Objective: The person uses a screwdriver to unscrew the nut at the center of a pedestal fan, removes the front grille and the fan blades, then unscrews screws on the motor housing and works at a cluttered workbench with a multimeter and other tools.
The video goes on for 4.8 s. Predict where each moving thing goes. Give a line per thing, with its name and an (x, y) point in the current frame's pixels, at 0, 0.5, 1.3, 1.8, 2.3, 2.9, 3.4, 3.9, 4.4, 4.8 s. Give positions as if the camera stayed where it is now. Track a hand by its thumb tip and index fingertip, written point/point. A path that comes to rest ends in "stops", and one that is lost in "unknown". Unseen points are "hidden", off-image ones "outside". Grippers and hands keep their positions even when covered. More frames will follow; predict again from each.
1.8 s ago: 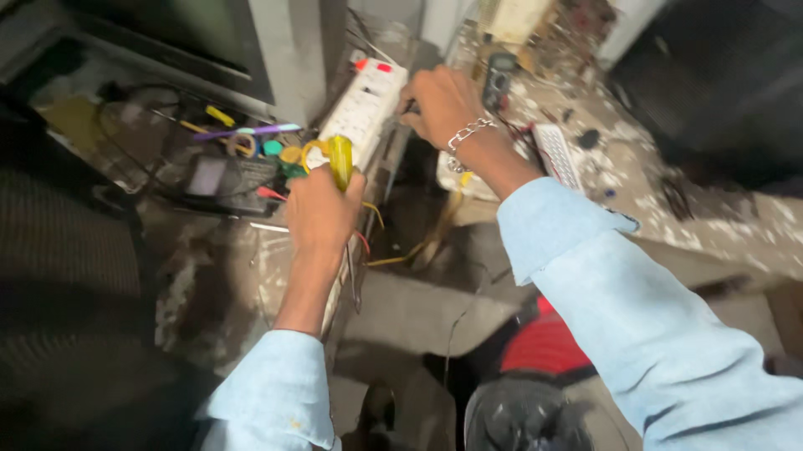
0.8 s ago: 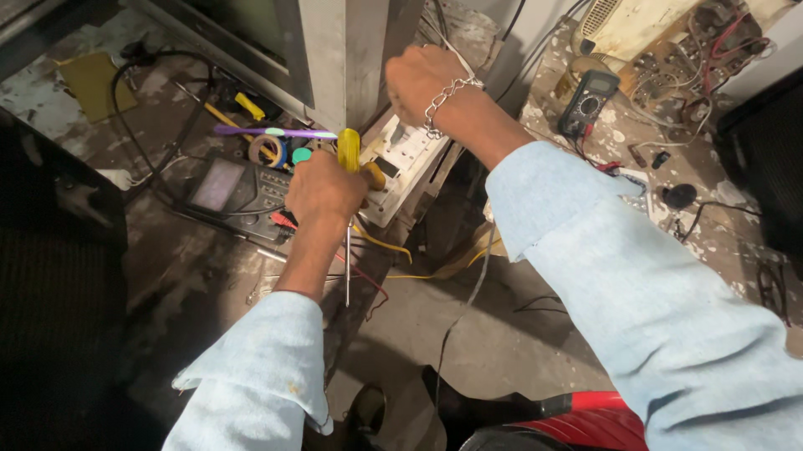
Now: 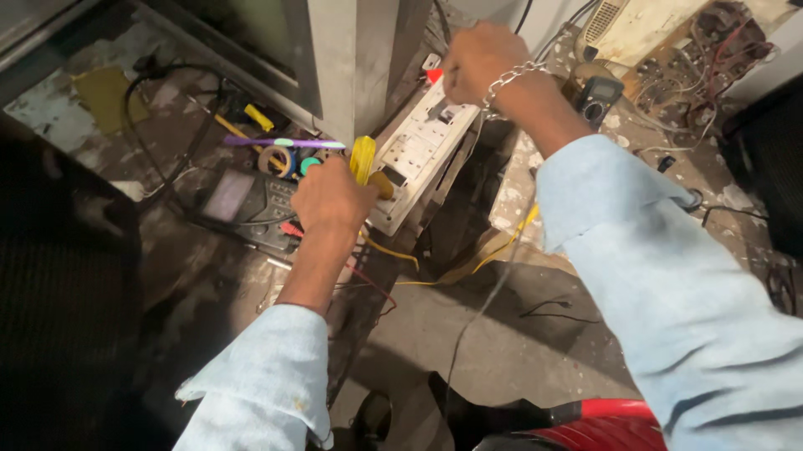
yellow-handled screwdriver: (358, 178) (365, 177) (379, 175) (384, 147) (375, 166) (375, 166) (371, 166) (371, 167) (372, 162) (405, 147)
power plug with dark cord: (438, 109) (465, 96) (452, 91) (447, 92) (444, 94) (443, 97) (442, 98) (445, 99) (443, 91) (444, 88)
left hand: (373, 191)/(345, 180) (377, 198)/(348, 184) (377, 172)/(380, 169) (372, 151)/(375, 143) (382, 161)/(385, 147) (373, 167)/(380, 151) (374, 163)/(378, 152) (373, 164)/(376, 153) (378, 149)/(375, 146) (404, 144)/(411, 129)
right hand: (456, 96)/(452, 90) (486, 85)/(480, 83) (464, 65)/(462, 61) (458, 66)/(458, 62) (450, 71)/(448, 63) (447, 60)/(452, 57) (448, 79)/(447, 75) (450, 83)/(454, 84) (444, 86)/(450, 77) (510, 128)/(510, 109)

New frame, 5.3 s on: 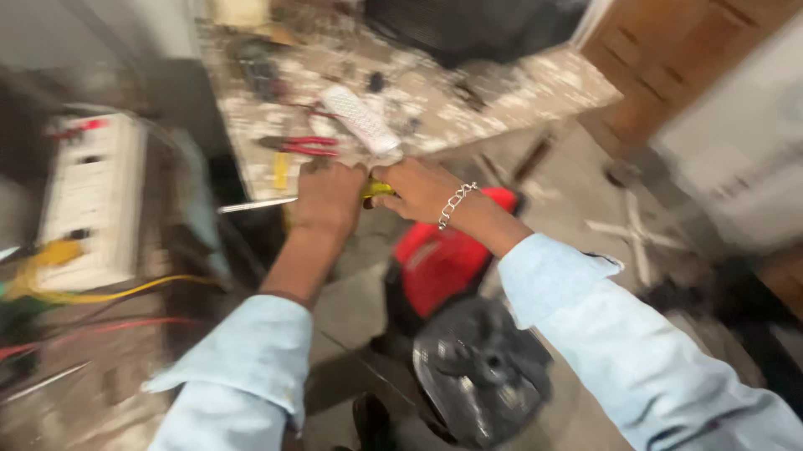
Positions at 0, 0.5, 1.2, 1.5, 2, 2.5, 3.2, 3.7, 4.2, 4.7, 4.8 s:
yellow-handled screwdriver: (354, 192) (553, 276) (613, 418) outside outside outside outside outside outside stops
left hand: (352, 195)/(355, 181) (539, 266)/(522, 255) (541, 328)/(528, 339) (565, 387)/(551, 395) outside outside outside outside outside outside outside
right hand: (382, 203)/(383, 183) (553, 301)/(567, 299) (587, 412)/(589, 431) outside outside outside outside outside outside outside outside

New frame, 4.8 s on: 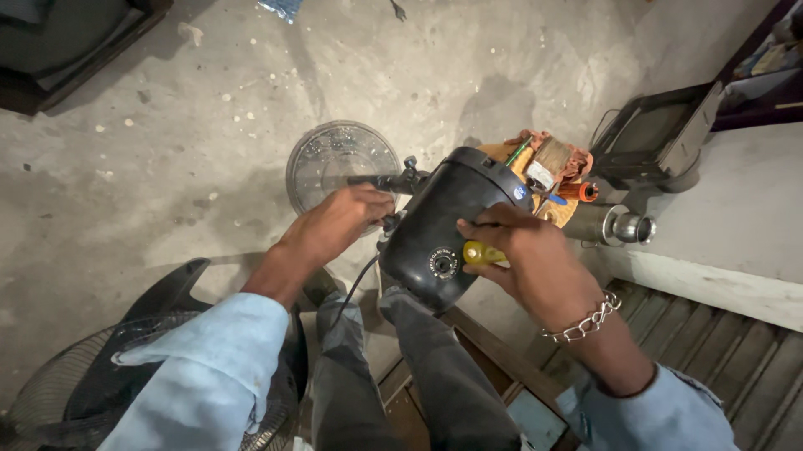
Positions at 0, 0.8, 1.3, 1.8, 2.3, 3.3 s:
yellow-handled screwdriver: (487, 253) (440, 265) (567, 230) (568, 179) (555, 171) (575, 168)
black pedestal fan motor on its stand: (449, 231) (437, 233) (406, 239) (405, 235) stops
left hand: (373, 219)/(390, 208) (341, 223)/(357, 211) (316, 227)/(331, 219) (321, 221)/(333, 207) (321, 221)/(336, 205) (318, 219)/(325, 207)
right hand: (468, 273)/(461, 227) (431, 281)/(424, 238) (553, 254)/(575, 220) (586, 201)/(604, 176) (566, 191)/(589, 162) (585, 187)/(611, 164)

